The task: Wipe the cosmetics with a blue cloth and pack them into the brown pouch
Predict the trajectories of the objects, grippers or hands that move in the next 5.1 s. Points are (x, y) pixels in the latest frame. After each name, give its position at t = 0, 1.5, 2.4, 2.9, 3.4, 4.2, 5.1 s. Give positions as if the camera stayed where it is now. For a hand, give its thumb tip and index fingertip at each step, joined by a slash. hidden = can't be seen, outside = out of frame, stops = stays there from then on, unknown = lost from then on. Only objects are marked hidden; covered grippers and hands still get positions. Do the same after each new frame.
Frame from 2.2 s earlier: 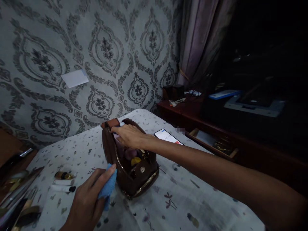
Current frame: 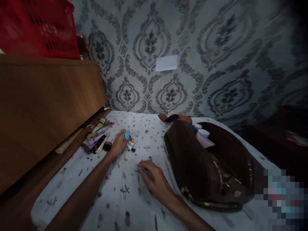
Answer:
blue cloth: (127, 135) hidden (142, 155) (134, 159) (128, 145) (138, 160) (134, 154)
shiny rose-gold tube: hidden hidden (156, 152) (150, 157) (142, 158) (147, 196) (142, 188)
right hand: (143, 171)/(137, 169) (141, 176)/(135, 171) (156, 167)/(153, 160) (150, 170)/(144, 154) (142, 167)/(145, 165) (134, 187)/(141, 183) (138, 184)/(137, 180)

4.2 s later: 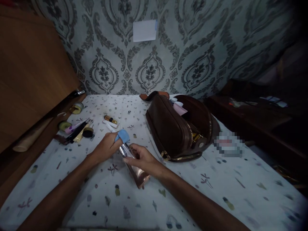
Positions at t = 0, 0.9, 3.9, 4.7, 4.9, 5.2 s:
blue cloth: (123, 137) (118, 132) (131, 139) (137, 149) (134, 143) (129, 138)
shiny rose-gold tube: (134, 165) (129, 159) (136, 158) (140, 155) (140, 156) (141, 158)
left hand: (125, 137)/(117, 145) (120, 131)/(115, 141) (126, 139)/(131, 129) (135, 148)/(140, 143) (130, 142)/(134, 136) (126, 139)/(130, 134)
right hand: (121, 160)/(128, 156) (124, 157)/(123, 155) (136, 138)/(133, 142) (140, 137)/(138, 136) (139, 136)/(133, 142) (137, 139)/(133, 143)

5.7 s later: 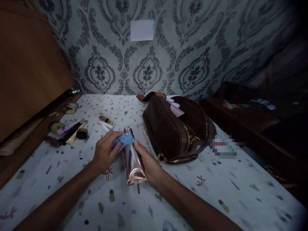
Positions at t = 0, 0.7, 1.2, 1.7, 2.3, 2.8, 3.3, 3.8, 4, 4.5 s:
blue cloth: (124, 140) (122, 139) (129, 151) (122, 140) (123, 143) (130, 150) (124, 140) (144, 158) (132, 152) (135, 159)
shiny rose-gold tube: (137, 160) (137, 158) (137, 153) (133, 157) (131, 166) (136, 161) (135, 161) (139, 156) (141, 154) (143, 153)
left hand: (122, 140)/(125, 135) (121, 139)/(122, 138) (130, 151)/(130, 148) (123, 137)/(125, 138) (123, 136)/(126, 137) (134, 158)/(127, 128) (126, 140)/(127, 129) (134, 159)/(145, 148) (131, 150)/(134, 142) (135, 153)/(134, 154)

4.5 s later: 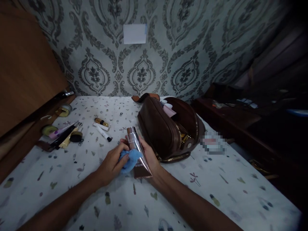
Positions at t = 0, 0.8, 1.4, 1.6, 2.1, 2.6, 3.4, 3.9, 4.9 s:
blue cloth: (130, 160) (123, 162) (130, 155) (141, 152) (170, 158) (177, 137) (174, 137) (176, 136) (172, 127)
shiny rose-gold tube: (138, 153) (132, 148) (150, 143) (157, 154) (188, 165) (222, 149) (191, 123) (171, 128) (172, 125)
left hand: (130, 154)/(129, 155) (127, 152)/(128, 144) (134, 144)/(133, 139) (146, 143)/(142, 128) (177, 145)/(163, 137) (173, 144)/(194, 129) (172, 144)/(187, 129) (176, 144)/(189, 127) (173, 143)/(191, 127)
right hand: (136, 134)/(125, 137) (139, 136)/(125, 141) (170, 158)/(156, 145) (187, 167)/(170, 152) (234, 186)/(227, 162) (267, 156)/(253, 150) (206, 121)/(200, 121) (182, 124)/(182, 126) (181, 119)/(183, 122)

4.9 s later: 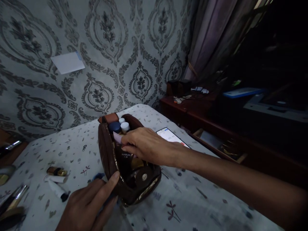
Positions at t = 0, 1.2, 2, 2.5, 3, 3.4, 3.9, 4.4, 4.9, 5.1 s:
blue cloth: (100, 179) (103, 193) (88, 230) (56, 199) (52, 204) (30, 205) (53, 203) (40, 199) (63, 199) (55, 204)
shiny rose-gold tube: (125, 154) (125, 154) (127, 148) (129, 145) stops
small white tube with black cap: (57, 190) (57, 190) (57, 190) (57, 190) (58, 197) (58, 203) (61, 201) (49, 211) (63, 199) (58, 200)
left hand: (111, 197)/(119, 172) (113, 199)/(121, 172) (93, 219)/(99, 196) (47, 195)/(58, 183) (43, 198)/(50, 194) (20, 204)/(30, 193) (50, 210)/(61, 199) (41, 205)/(53, 192) (58, 211)/(66, 200) (50, 215)/(61, 205)
right hand: (125, 149)/(129, 152) (118, 144)/(115, 142) (104, 170)/(99, 151) (76, 208)/(64, 204) (57, 207)/(59, 201) (69, 202)/(64, 202) (68, 201)/(66, 199) (63, 193)/(71, 197) (64, 189)/(77, 194) (59, 190)/(71, 192)

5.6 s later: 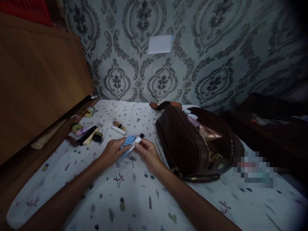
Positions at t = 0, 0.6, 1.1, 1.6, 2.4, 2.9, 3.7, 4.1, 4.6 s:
blue cloth: (128, 142) (122, 147) (120, 146) (121, 146) (121, 146) (125, 150) (124, 150) (128, 159) (124, 157)
small white tube with black cap: (135, 143) (133, 148) (133, 147) (130, 146) (131, 145) (130, 142) (127, 141) (134, 148) (136, 147)
left hand: (131, 145)/(129, 148) (127, 139)/(130, 139) (126, 138)/(125, 141) unknown
right hand: (134, 143)/(133, 142) (129, 148)/(132, 150) (129, 150)/(131, 147) (132, 146)/(133, 150) (132, 144)/(133, 155) (130, 148)/(132, 154) (129, 147)/(129, 153) (134, 142)/(132, 141) (142, 137)/(139, 136)

